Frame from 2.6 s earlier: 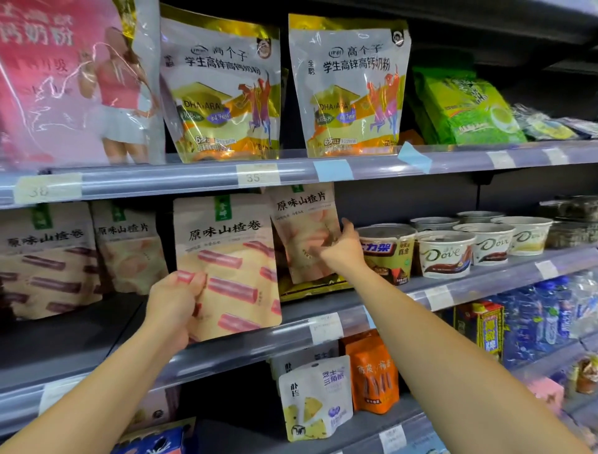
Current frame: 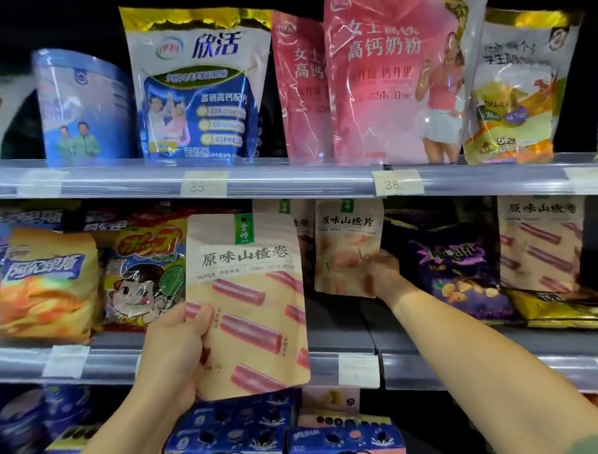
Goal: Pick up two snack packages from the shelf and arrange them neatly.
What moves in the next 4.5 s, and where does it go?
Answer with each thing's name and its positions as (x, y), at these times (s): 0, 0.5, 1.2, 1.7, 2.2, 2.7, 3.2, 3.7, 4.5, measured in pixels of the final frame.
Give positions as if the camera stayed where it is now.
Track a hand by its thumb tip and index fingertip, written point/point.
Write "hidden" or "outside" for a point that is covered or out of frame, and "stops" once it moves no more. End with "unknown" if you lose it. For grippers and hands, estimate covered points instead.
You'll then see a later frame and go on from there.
hawthorn roll pouch: (248, 304) (267, 279) (255, 263) (274, 246) (273, 248) (275, 248) (277, 248) (278, 246) (304, 249)
left hand: (210, 307)/(224, 309) (226, 284)/(240, 290) (223, 267)/(229, 272) (251, 248)/(256, 248) (249, 256)/(256, 257) (255, 254)/(261, 258) (257, 253)/(257, 254) (289, 267)/(267, 268) (541, 262)/(498, 243)
right hand: (366, 258)/(364, 254) (359, 256)/(359, 256) (370, 254)/(370, 256) (371, 258)/(369, 261) (360, 301)/(365, 279) (354, 323)/(351, 312) (354, 323)/(351, 313) (358, 327)/(357, 317) outside

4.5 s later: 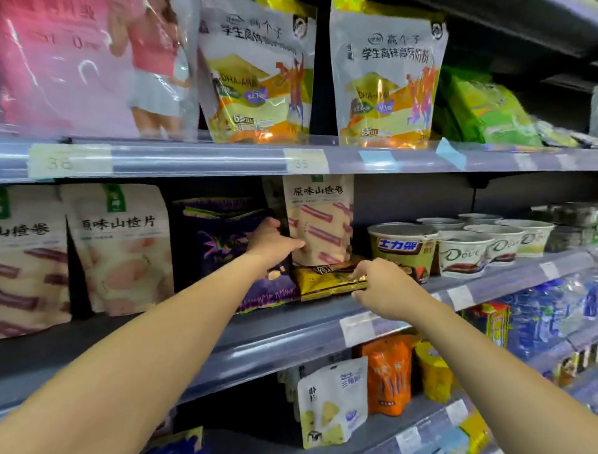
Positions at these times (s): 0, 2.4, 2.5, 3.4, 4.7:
hawthorn roll pouch: (320, 219) (244, 245) (241, 245) (224, 261) outside
hawthorn roll pouch: hidden hidden (326, 218) (351, 261) (100, 268)
left hand: (307, 241)/(282, 226) (252, 262)/(232, 251) (251, 261)/(229, 251) (230, 294)/(213, 278) outside

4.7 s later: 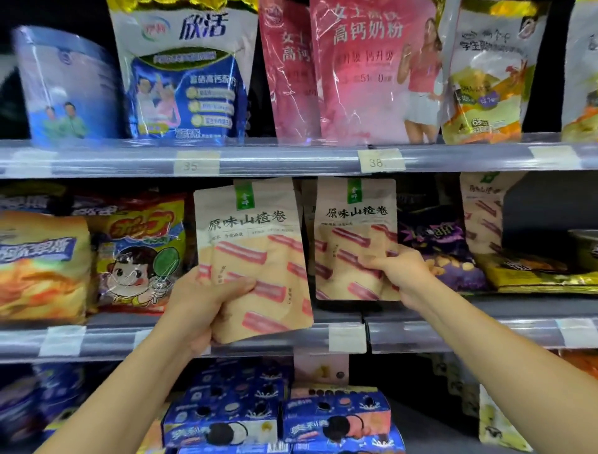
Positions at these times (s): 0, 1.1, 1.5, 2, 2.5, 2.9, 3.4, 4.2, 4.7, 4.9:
hawthorn roll pouch: (253, 259) (234, 250) (244, 241) (257, 234) (263, 237) stops
hawthorn roll pouch: (356, 239) (345, 235) stops
left hand: (259, 287)/(247, 271) (246, 273)/(229, 258) (254, 263)/(240, 248) (263, 256)/(255, 242) (268, 263)/(260, 249) (265, 269)/(243, 255) (321, 298)/(318, 282) (516, 228)/(471, 206) (504, 226)/(484, 222) (508, 216)/(483, 217)
right hand: (355, 261)/(363, 250) (344, 264)/(349, 249) (349, 263)/(365, 248) (363, 294)/(372, 291) (361, 293)/(366, 298) (363, 292)/(364, 296) (409, 298)/(412, 293) (560, 267)/(556, 248) (565, 267)/(561, 244) (560, 258)/(560, 232)

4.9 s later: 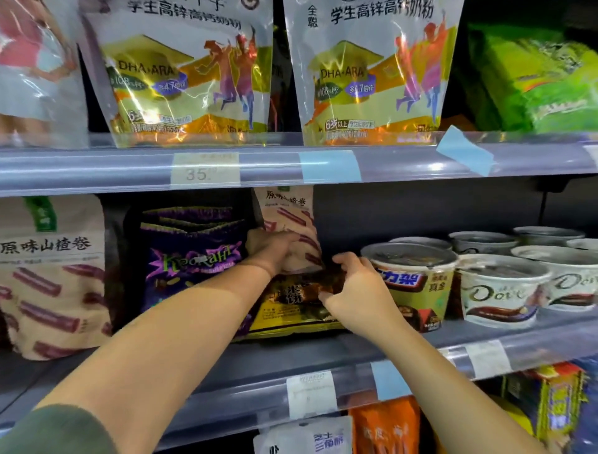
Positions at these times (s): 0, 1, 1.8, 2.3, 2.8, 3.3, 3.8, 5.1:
hawthorn roll pouch: (290, 229) (206, 268) (188, 274) (187, 277) (153, 299) (52, 390) hidden hidden
hawthorn slice pouch: hidden (287, 230) (284, 229) (286, 219) (290, 240) (306, 356) hidden outside
left hand: (305, 231)/(286, 232) (203, 281)/(204, 273) (184, 287)/(189, 283) (186, 293)/(185, 285) (145, 328)/(154, 315) (9, 452)/(56, 406) unknown
right hand: (318, 289)/(330, 254) (290, 244)/(321, 224) (278, 246)/(286, 239) (278, 225)/(287, 224) (289, 240)/(295, 242) (319, 372)/(320, 355) unknown

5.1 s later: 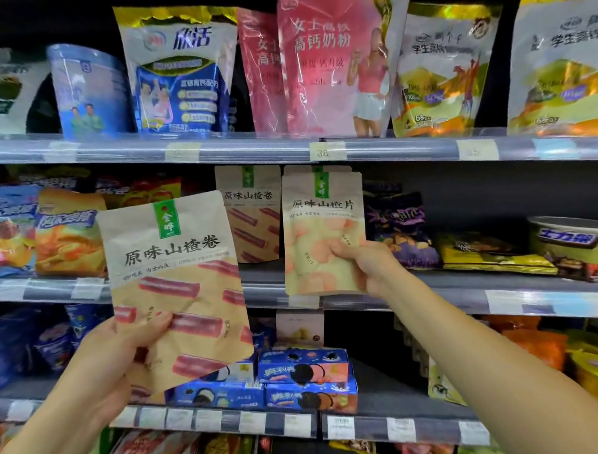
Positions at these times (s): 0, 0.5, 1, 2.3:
hawthorn roll pouch: (175, 290) (183, 263) (202, 234) (241, 220)
hawthorn slice pouch: (324, 233) (313, 217) stops
left hand: (172, 316)/(175, 308) (181, 284)/(180, 275) (196, 252)/(195, 245) (234, 257)/(232, 246)
right hand: (327, 251)/(329, 246) (314, 233)/(325, 226) (315, 251)/(320, 238) (320, 292)/(329, 281)

